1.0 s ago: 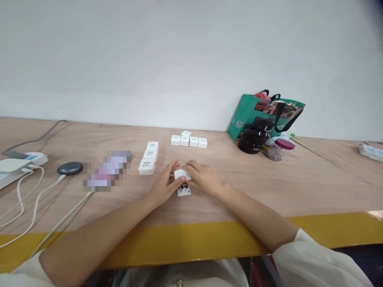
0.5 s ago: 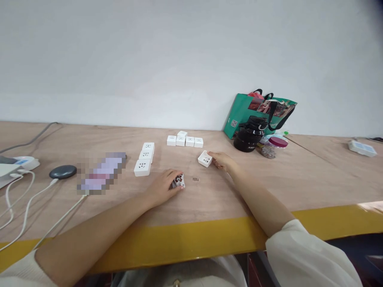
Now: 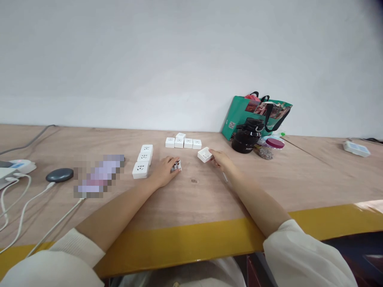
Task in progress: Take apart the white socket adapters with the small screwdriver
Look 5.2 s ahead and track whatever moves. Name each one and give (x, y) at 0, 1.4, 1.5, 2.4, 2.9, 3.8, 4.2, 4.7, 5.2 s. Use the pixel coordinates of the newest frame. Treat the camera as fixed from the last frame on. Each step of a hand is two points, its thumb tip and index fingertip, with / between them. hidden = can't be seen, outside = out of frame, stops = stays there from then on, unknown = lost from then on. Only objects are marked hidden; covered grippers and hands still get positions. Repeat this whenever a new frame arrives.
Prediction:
small red and purple screwdriver: hidden (203, 162) (199, 168) (187, 175) (185, 176) (185, 171) stops
white socket cover: (140, 170) (183, 193) (185, 194) (184, 193) stops
left hand: (179, 169)/(180, 159) (186, 204)/(185, 182) (189, 206)/(187, 182) (188, 203)/(189, 182) (188, 203)/(189, 182) (188, 202)/(189, 183) (189, 202)/(189, 182) (188, 201)/(190, 181) (187, 199)/(189, 181)
right hand: (209, 150)/(208, 155) (207, 146)/(204, 151) (201, 150)/(199, 156) (183, 165)/(181, 168) (184, 167)/(178, 164) (183, 170)/(181, 164) (185, 168)/(183, 159) (183, 171)/(182, 164) (187, 168)/(182, 160)

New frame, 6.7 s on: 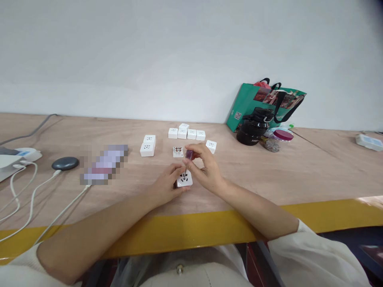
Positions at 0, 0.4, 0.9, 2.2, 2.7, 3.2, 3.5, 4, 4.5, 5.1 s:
small red and purple screwdriver: (189, 159) (189, 158) (215, 168) (215, 150) (208, 152) (196, 159) (197, 161) (188, 167) (185, 163) (188, 157)
white socket cover: (184, 179) (183, 176) (176, 169) (208, 148) stops
socket base with metal contacts: hidden hidden (182, 182) (176, 161) stops
white socket cover: (147, 150) (147, 150) (147, 150) (147, 150) (148, 153) (181, 181) (182, 180) stops
left hand: (189, 188)/(191, 170) (189, 185)/(189, 167) (180, 166)/(180, 159) (176, 168)/(177, 156) (151, 161)/(148, 153) (186, 188)/(185, 172) (185, 187)/(185, 172) (188, 186)/(187, 171) (188, 189)/(189, 174) (188, 188)/(189, 171)
right hand: (187, 160)/(184, 149) (190, 159)/(185, 147) (182, 174)/(174, 164) (212, 153)/(211, 148) (210, 143)/(207, 139) (203, 146)/(199, 146) (201, 151)/(196, 147) (188, 160)/(177, 152) (189, 154)/(180, 152) (188, 157)/(184, 148)

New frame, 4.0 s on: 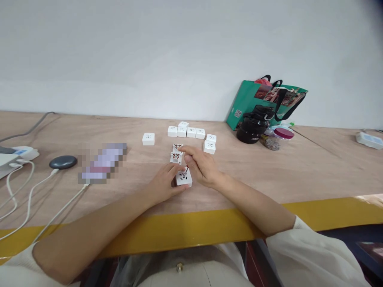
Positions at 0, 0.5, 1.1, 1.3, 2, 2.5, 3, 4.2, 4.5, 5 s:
small red and purple screwdriver: (187, 166) (185, 161) (188, 156) (188, 156) (206, 148) (213, 145) hidden (229, 143) (233, 162) (235, 162)
white socket cover: (184, 178) (184, 179) (184, 177) (183, 176) (176, 168) (204, 153) (205, 154) (220, 149) (206, 156) (206, 157)
socket base with metal contacts: hidden hidden hidden hidden (182, 182) (181, 179) (177, 170) (177, 167) stops
left hand: (188, 185)/(187, 170) (188, 187)/(188, 173) (187, 186)/(189, 170) (187, 185)/(188, 169) (179, 169)/(177, 156) (186, 187)/(188, 170) (178, 176)/(183, 166) (178, 172)/(182, 162) (179, 171)/(181, 159) (150, 149)/(150, 140)
right hand: (188, 158)/(176, 151) (189, 153)/(179, 151) (188, 155)/(184, 147) (186, 156)/(184, 146) (179, 176)/(174, 161) (205, 149)/(208, 151) (208, 142)/(213, 150) (220, 144)/(222, 143) (205, 160)/(206, 156) (204, 160)/(206, 153)

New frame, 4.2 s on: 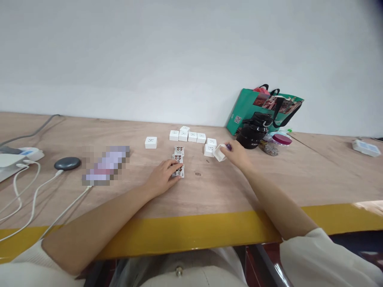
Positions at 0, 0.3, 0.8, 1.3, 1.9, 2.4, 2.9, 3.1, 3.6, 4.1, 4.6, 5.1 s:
small red and purple screwdriver: (229, 147) (232, 166) (234, 167) (202, 162) (197, 167) (196, 167) (189, 170) (191, 169) (190, 168) (193, 165) stops
white socket cover: (220, 153) (206, 160) (206, 161) (208, 160) (213, 158) stops
white socket cover: (151, 143) (151, 143) (150, 145) (183, 194) (187, 188) stops
left hand: (178, 175)/(183, 165) (180, 174)/(182, 162) (152, 152)/(151, 144) (183, 207)/(187, 183) (187, 200)/(191, 177) (187, 199)/(190, 177) (190, 200)/(195, 183) stops
right hand: (220, 148)/(222, 148) (205, 164)/(206, 160) (205, 164)/(206, 157) (207, 144)/(199, 148) (199, 158)/(192, 158) (196, 160)/(190, 157) (194, 165)/(184, 157) (189, 170)/(184, 163) (190, 168)/(185, 161) (189, 166)/(191, 153) (192, 167)/(188, 155) (192, 166)/(191, 153)

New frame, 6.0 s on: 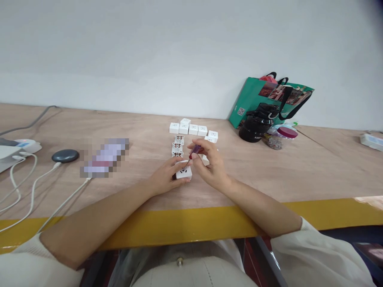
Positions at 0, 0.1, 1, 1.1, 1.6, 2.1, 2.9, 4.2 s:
small red and purple screwdriver: (193, 155) (193, 154) (218, 162) hidden hidden hidden (238, 161) (237, 157)
white socket cover: (184, 171) (184, 171) (181, 167) (188, 158) (201, 157) (201, 158) (203, 156) (203, 155)
socket base with metal contacts: hidden hidden (185, 180) (185, 178) (182, 176) (182, 175) (180, 173) (179, 177)
left hand: (188, 179)/(192, 165) (188, 181)/(192, 166) (184, 168)/(182, 150) (186, 172)/(182, 150) (184, 181)/(189, 169) (184, 180)/(188, 167) (180, 169)/(181, 158) (149, 141)/(153, 147)
right hand: (194, 157)/(191, 142) (193, 156)/(190, 141) (185, 167)/(179, 160) (192, 158)/(187, 153) (200, 151)/(212, 161) (207, 156)/(212, 160) (211, 151)/(211, 154) (229, 148)/(232, 150)

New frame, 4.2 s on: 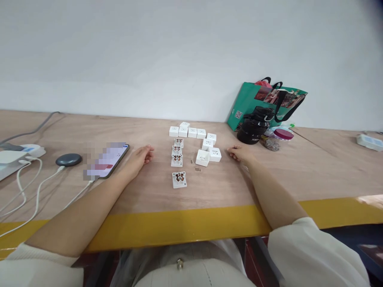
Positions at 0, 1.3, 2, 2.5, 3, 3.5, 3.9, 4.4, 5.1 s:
small red and purple screwdriver: (236, 159) (213, 156) (199, 170) (219, 172) (203, 161) (199, 162) (200, 162) (195, 170) (192, 176)
white socket cover: (202, 158) (198, 152) (183, 173) (182, 177) (183, 179) stops
socket base with metal contacts: (179, 179) (181, 180) (182, 184) (182, 187) hidden hidden hidden hidden hidden
small metal screw: (192, 162) (192, 162) (192, 162) (192, 162) (192, 162) (193, 162) (190, 165) (184, 174) (183, 176)
left hand: (150, 145)/(154, 150) (178, 188)/(179, 173) (177, 177)/(184, 167) (176, 191)/(181, 162) (180, 189)/(185, 169) (181, 189)/(185, 169) (180, 189)/(186, 170) stops
right hand: (228, 150)/(230, 152) (205, 157)/(203, 156) (186, 175)/(181, 158) (184, 187)/(178, 168) (199, 160)/(193, 159) (195, 163)/(194, 165) (191, 164)/(190, 166) (187, 174)/(186, 177) (187, 178)/(185, 181)

